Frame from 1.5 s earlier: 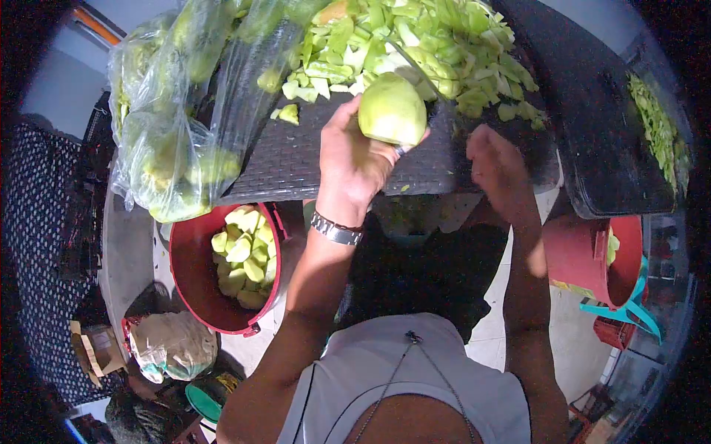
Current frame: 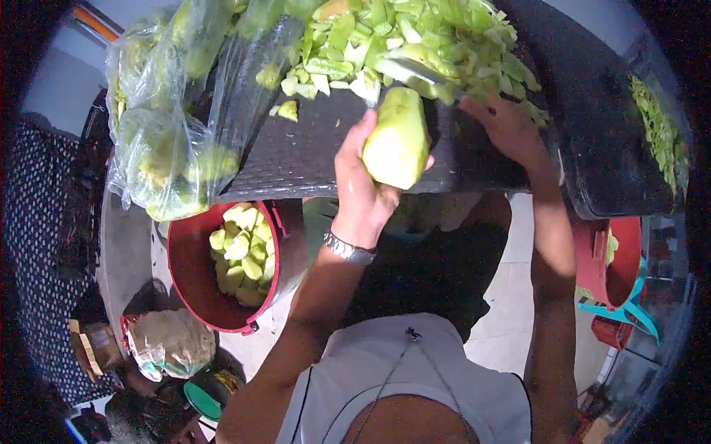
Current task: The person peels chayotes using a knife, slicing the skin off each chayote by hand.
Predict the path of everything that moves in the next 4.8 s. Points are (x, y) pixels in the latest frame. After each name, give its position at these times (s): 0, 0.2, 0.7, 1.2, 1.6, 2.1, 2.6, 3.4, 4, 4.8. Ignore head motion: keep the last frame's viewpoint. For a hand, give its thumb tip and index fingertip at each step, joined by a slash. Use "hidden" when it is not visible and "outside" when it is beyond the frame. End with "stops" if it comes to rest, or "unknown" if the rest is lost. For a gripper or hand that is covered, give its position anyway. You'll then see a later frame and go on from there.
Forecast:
pale green peeled chayote: (397, 139) (386, 123) (400, 119) (385, 122) (391, 140) (373, 126) (373, 120) (373, 128) (381, 133) (383, 129)
large kitchen knife with red handle: (428, 75) (434, 66) (365, 163) (414, 93) (383, 103) (499, 41) (349, 172) (417, 74) (424, 82) hidden
left hand: (363, 111)/(399, 108) (346, 95)/(386, 91) (370, 100)/(402, 103) (353, 93)/(382, 88) (360, 107)/(378, 105) (335, 102)/(374, 92) (338, 98)/(374, 97) (344, 99)/(374, 99) (349, 97)/(386, 99) (345, 94)/(388, 93)
right hand: (465, 115)/(471, 98) (472, 111)/(468, 93) (411, 192)/(441, 164) (433, 123)/(452, 122) (420, 136)/(445, 124) (507, 51)/(468, 74) (392, 203)/(424, 162) (441, 130)/(462, 102) (449, 122)/(467, 109) (461, 131)/(473, 118)

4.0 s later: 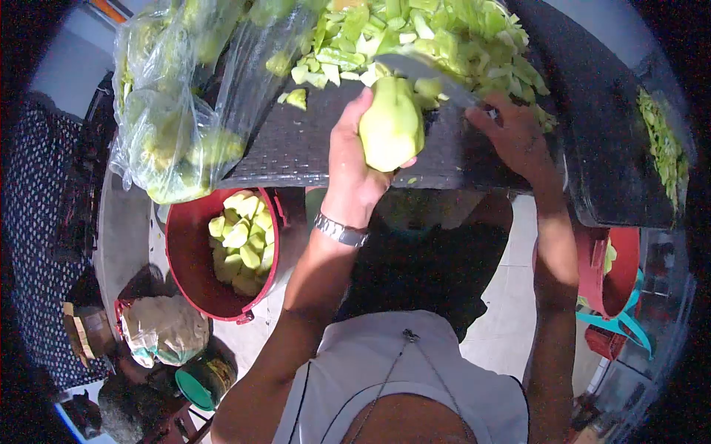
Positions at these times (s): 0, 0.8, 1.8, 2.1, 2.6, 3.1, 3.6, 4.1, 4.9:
pale green peeled chayote: (391, 124) (394, 121) (402, 124) (404, 132) (412, 98) (428, 107) (429, 115) (403, 123) (411, 128)
large kitchen knife with red handle: (437, 78) hidden (395, 134) (472, 70) (398, 120) (392, 137) (386, 155) (473, 66) (446, 87)
left hand: (361, 87)/(398, 92) (357, 83)/(400, 86) (363, 97)/(401, 97) (372, 92)/(417, 97) (375, 86)/(404, 77) (389, 97)/(428, 95) (387, 102)/(432, 100) (374, 98)/(410, 94) (380, 98)/(417, 98)
right hand: (459, 118)/(477, 108) (470, 129)/(482, 117) (439, 172)/(467, 142) (504, 120)/(502, 100) (441, 167)/(468, 147) (440, 176)/(474, 149) (436, 187)/(469, 159) (499, 132)/(506, 120) (476, 146)/(493, 136)

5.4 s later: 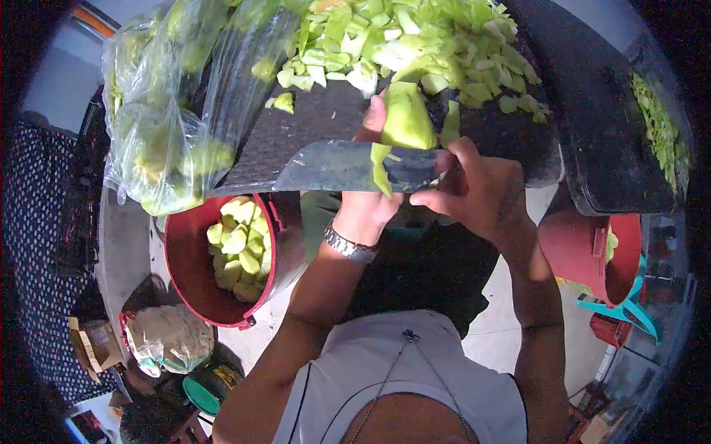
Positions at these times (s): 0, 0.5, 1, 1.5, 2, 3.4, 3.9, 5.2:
pale green peeled chayote: (407, 118) (400, 131) (405, 116) (400, 133) (414, 129) (405, 140) (398, 137) (391, 123)
large kitchen knife with red handle: (372, 168) (413, 96) (375, 161) (444, 72) (380, 181) (437, 102) (458, 74) (414, 99)
left hand: (372, 101)/(411, 99) (372, 100)/(402, 95) (400, 133)/(395, 85) (424, 164)/(405, 93) (394, 132)/(412, 111) (421, 182)/(417, 110) (398, 151)/(408, 111) (351, 88)/(391, 82)
right hand: (417, 200)/(451, 163) (451, 145)/(471, 137) (423, 195)/(456, 160) (474, 120)/(490, 116) (430, 206)/(454, 172) (465, 139)/(481, 130) (477, 131)/(489, 125) (447, 149)/(461, 152)

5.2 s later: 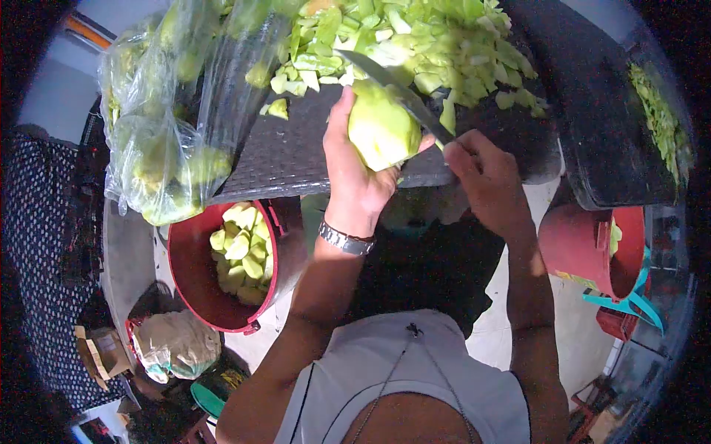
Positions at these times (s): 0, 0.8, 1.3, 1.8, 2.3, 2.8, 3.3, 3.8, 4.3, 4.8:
pale green peeled chayote: (383, 125) (386, 110) (396, 125) (390, 127) (377, 129) (388, 116) (387, 118) (382, 109) (398, 120) (403, 116)
large kitchen knife with red handle: (405, 100) (359, 153) (384, 135) (392, 142) (469, 63) (358, 164) (354, 162) (366, 148) (393, 137) (365, 163)
left hand: (341, 92)/(381, 84) (349, 98)/(385, 90) (354, 113)/(378, 102) (343, 108)/(379, 98) (337, 98)/(375, 93) (359, 98)/(393, 97) (355, 99)/(388, 100) (349, 94)/(381, 92) (364, 105)/(400, 101) (375, 99)/(411, 99)
right hand: (441, 149)/(456, 152) (407, 190)/(446, 160) (431, 175)/(461, 150) (441, 175)/(469, 149) (503, 113)/(493, 92) (400, 203)/(434, 158) (404, 193)/(433, 152) (421, 182)/(450, 152) (443, 169)/(465, 135) (423, 196)/(449, 166)

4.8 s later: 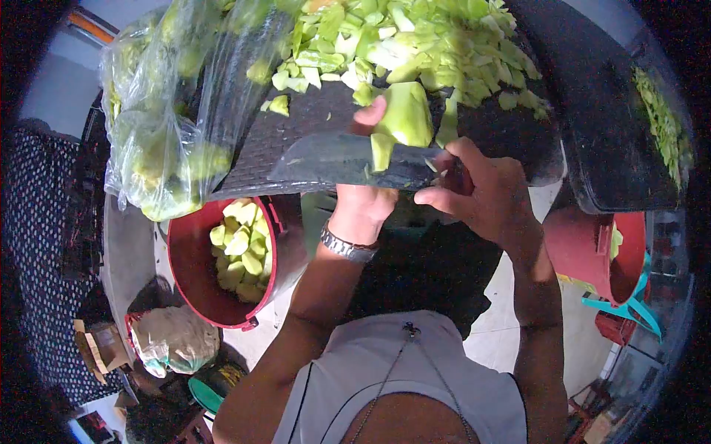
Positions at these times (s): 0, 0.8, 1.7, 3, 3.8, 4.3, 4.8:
pale green peeled chayote: (404, 115) (400, 118) (381, 128) (403, 168) (377, 135) (380, 141) (384, 132)
large kitchen knife with red handle: (364, 162) (359, 163) (456, 53) (429, 122) (407, 98) (397, 117) (405, 94)
left hand: (376, 98)/(412, 98) (364, 110)/(410, 107) (352, 105)/(392, 100) (387, 158)/(421, 125) (348, 106)/(370, 97) stops
right hand: (423, 197)/(450, 166) (415, 205)/(442, 167) (497, 114)/(494, 95) (470, 147)/(488, 139) (447, 178)/(413, 159) (419, 181)/(407, 158) (414, 178)/(419, 172)

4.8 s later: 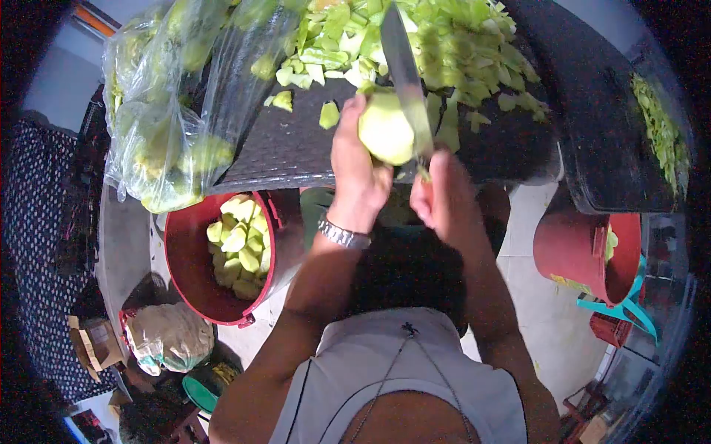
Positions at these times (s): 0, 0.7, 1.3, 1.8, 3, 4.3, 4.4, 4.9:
pale green peeled chayote: (388, 128) (398, 108) (404, 100) (434, 116) (386, 109) (331, 106) (323, 99) (317, 114)
large kitchen knife with red handle: (409, 91) (403, 93) (397, 93) (424, 115) (390, 113) (368, 89) (361, 93) (415, 51)
left hand: (354, 99)/(377, 93) (381, 135)/(387, 75) (409, 133)/(405, 76) (441, 148)/(434, 93) (402, 125)/(386, 84) (343, 110)/(322, 83) (331, 112)/(304, 84) (281, 97)/(315, 71)
right hand: (417, 171)/(421, 167) (423, 106)/(421, 105) (414, 99)/(432, 114) (435, 121)/(457, 136) (418, 140)/(429, 133) (402, 145)/(409, 136) (394, 150)/(403, 143) (425, 127)/(429, 118)

